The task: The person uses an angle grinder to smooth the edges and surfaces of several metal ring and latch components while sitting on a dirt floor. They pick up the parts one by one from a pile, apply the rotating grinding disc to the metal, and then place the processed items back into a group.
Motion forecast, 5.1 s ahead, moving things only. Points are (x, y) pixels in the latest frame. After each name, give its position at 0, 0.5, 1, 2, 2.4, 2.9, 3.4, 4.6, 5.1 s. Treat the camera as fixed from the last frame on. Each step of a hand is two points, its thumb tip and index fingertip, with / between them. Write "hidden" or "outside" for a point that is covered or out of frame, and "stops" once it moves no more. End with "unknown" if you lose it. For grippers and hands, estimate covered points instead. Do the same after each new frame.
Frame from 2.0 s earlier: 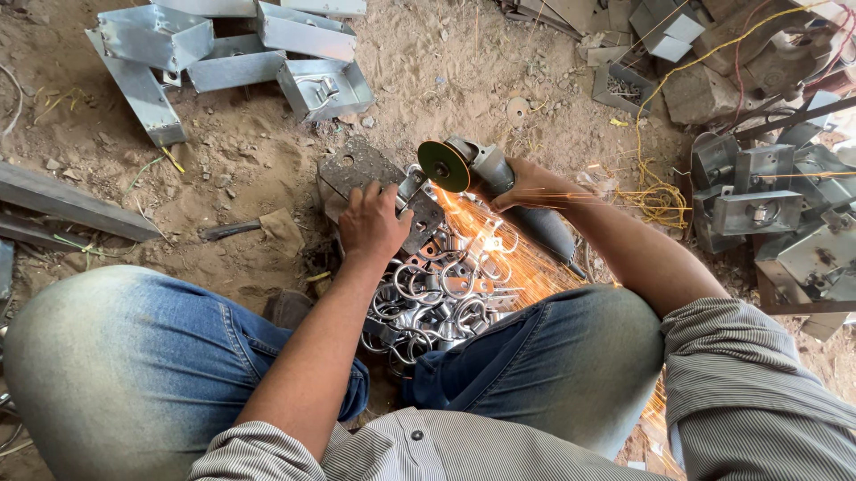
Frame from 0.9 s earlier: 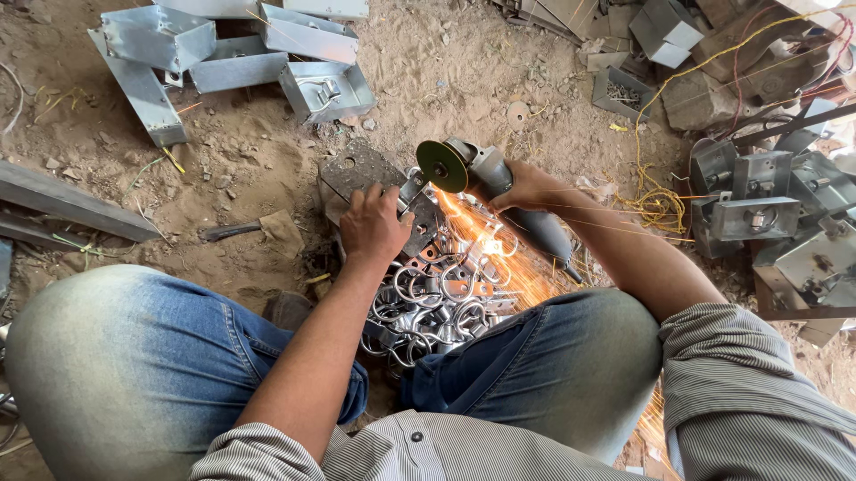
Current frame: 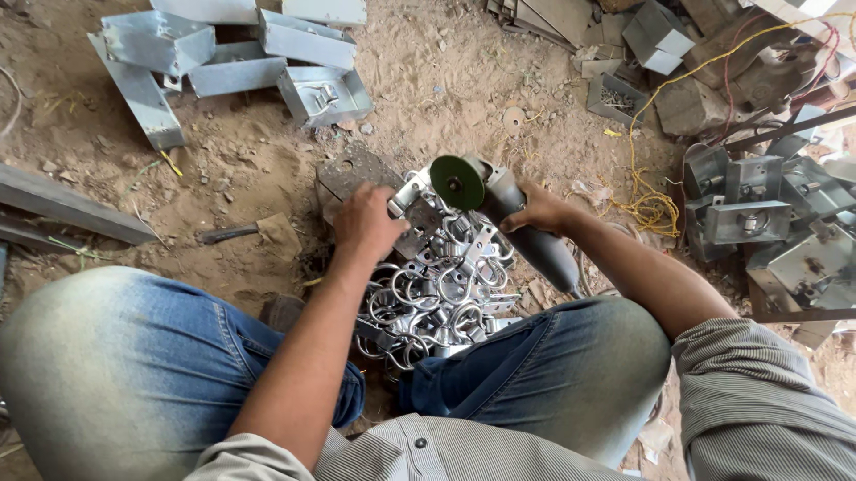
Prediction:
angle grinder with green disc: (511, 211) (503, 194) (496, 199) (500, 190) (498, 198) (495, 205) (495, 205) (494, 201) (492, 198)
left hand: (408, 225)/(390, 195) (386, 210)/(379, 193) (390, 207)/(386, 204) (388, 196)/(384, 183) (395, 221)/(385, 203) (399, 225)/(378, 191) (402, 223)/(378, 193) (399, 228)/(376, 189) (399, 230)/(377, 192)
right hand: (504, 230)/(509, 200) (497, 210)/(507, 176) (489, 214)/(495, 184) (492, 206)/(504, 174) (490, 215)/(499, 180) (488, 223)/(494, 189) (489, 223)/(495, 190) (485, 215)/(489, 185) (483, 216)/(488, 178)

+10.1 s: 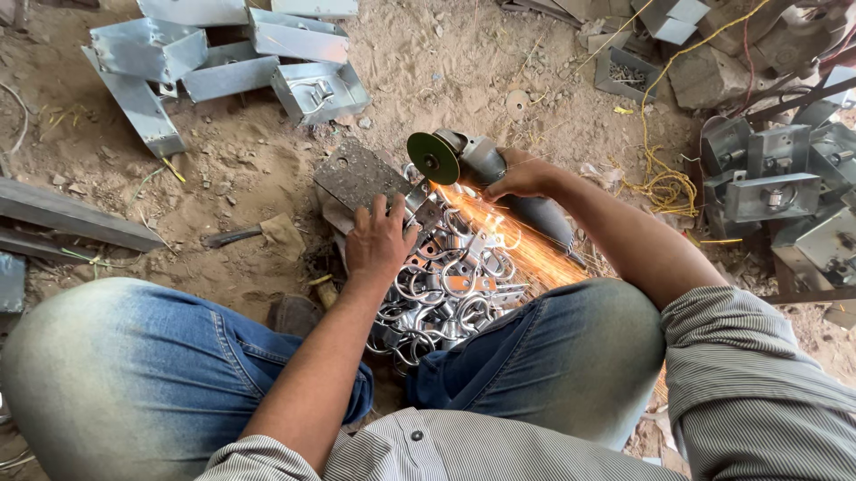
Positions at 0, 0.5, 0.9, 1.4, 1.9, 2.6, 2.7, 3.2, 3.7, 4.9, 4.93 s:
angle grinder with green disc: (498, 183) (528, 207) (595, 145) (618, 143) (604, 172) (611, 179) (608, 178) (616, 174) (632, 171) (618, 173) (618, 173)
metal ring latch: (413, 200) (411, 203) (396, 174) (202, 157) (151, 323) hidden hidden hidden hidden hidden hidden
left hand: (417, 231)/(395, 195) (415, 230)/(393, 194) (413, 197)/(384, 154) (190, 203)/(172, 157) (171, 349)/(134, 336) outside/(237, 411) outside outside outside (449, 283)/(439, 285) (454, 281)/(443, 285)
right hand: (490, 200)/(496, 162) (523, 222)/(525, 190) (582, 152)/(591, 130) (597, 150)/(608, 133) (589, 173)/(584, 177) (594, 183)/(610, 163) (588, 181)/(605, 160) (598, 177)/(614, 155) (609, 173)/(624, 153) (598, 176)/(615, 153) (598, 177)/(615, 153)

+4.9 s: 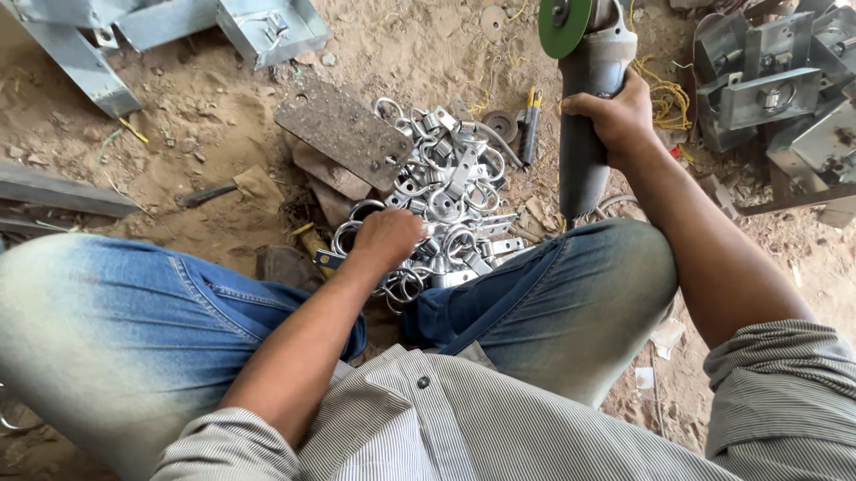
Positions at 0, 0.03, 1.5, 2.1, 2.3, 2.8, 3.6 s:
angle grinder with green disc: (588, 96) (589, 95) (472, 127) (469, 134) (469, 135) (471, 134) (456, 117)
metal ring latch: (424, 230) (426, 229) (359, 131) (362, 137) (363, 137) (364, 136) (354, 125)
left hand: (420, 231)/(410, 234) (424, 229)/(413, 234) (374, 163)/(336, 131) (377, 166)/(342, 131) (378, 165)/(342, 131) (378, 165)/(343, 131) (368, 152)/(335, 133)
right hand: (567, 101)/(586, 73) (567, 102)/(586, 74) (467, 143)/(472, 105) (464, 150)/(464, 114) (464, 150)/(464, 114) (465, 149)/(465, 112) (453, 139)/(461, 87)

